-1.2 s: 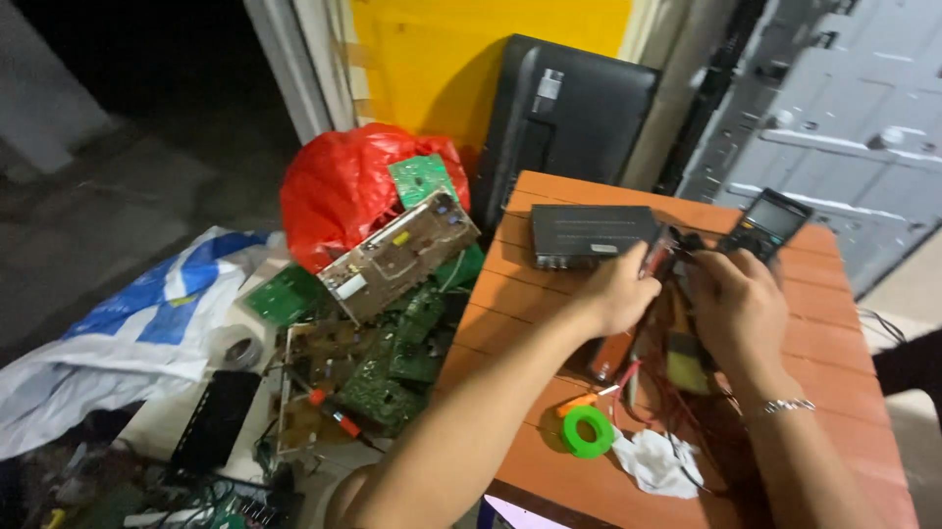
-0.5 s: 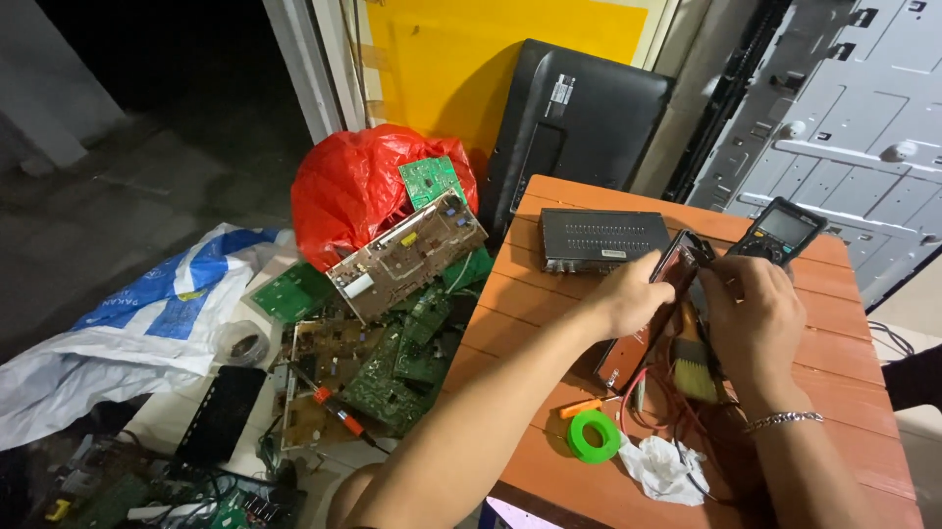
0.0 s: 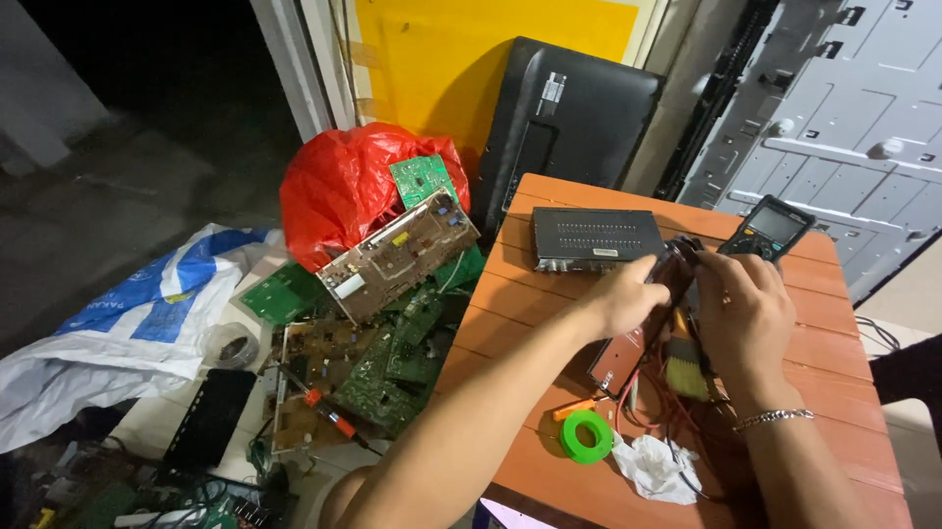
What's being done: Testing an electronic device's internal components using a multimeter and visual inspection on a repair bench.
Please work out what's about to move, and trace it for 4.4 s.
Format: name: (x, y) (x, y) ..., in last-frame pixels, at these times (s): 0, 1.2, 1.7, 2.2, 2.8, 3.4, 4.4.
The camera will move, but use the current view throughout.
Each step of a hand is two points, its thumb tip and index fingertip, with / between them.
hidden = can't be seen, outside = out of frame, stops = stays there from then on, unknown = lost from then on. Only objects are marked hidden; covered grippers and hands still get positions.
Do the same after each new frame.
opened remote control with reddish circuit board: (637, 316) (627, 301) (637, 313) (634, 317) (634, 306) (596, 246) (589, 247)
left hand: (660, 295)/(663, 294) (662, 282)/(660, 265) (669, 299)/(673, 289) (667, 300)/(672, 292) (669, 291)/(666, 284) (601, 214)/(601, 199) (594, 217)/(597, 204)
right hand: (706, 269)/(703, 253) (702, 272)/(705, 261) (712, 265)/(707, 259) (711, 268)/(704, 262) (730, 265)/(726, 262) (708, 287)/(702, 283) (643, 326)/(635, 313)

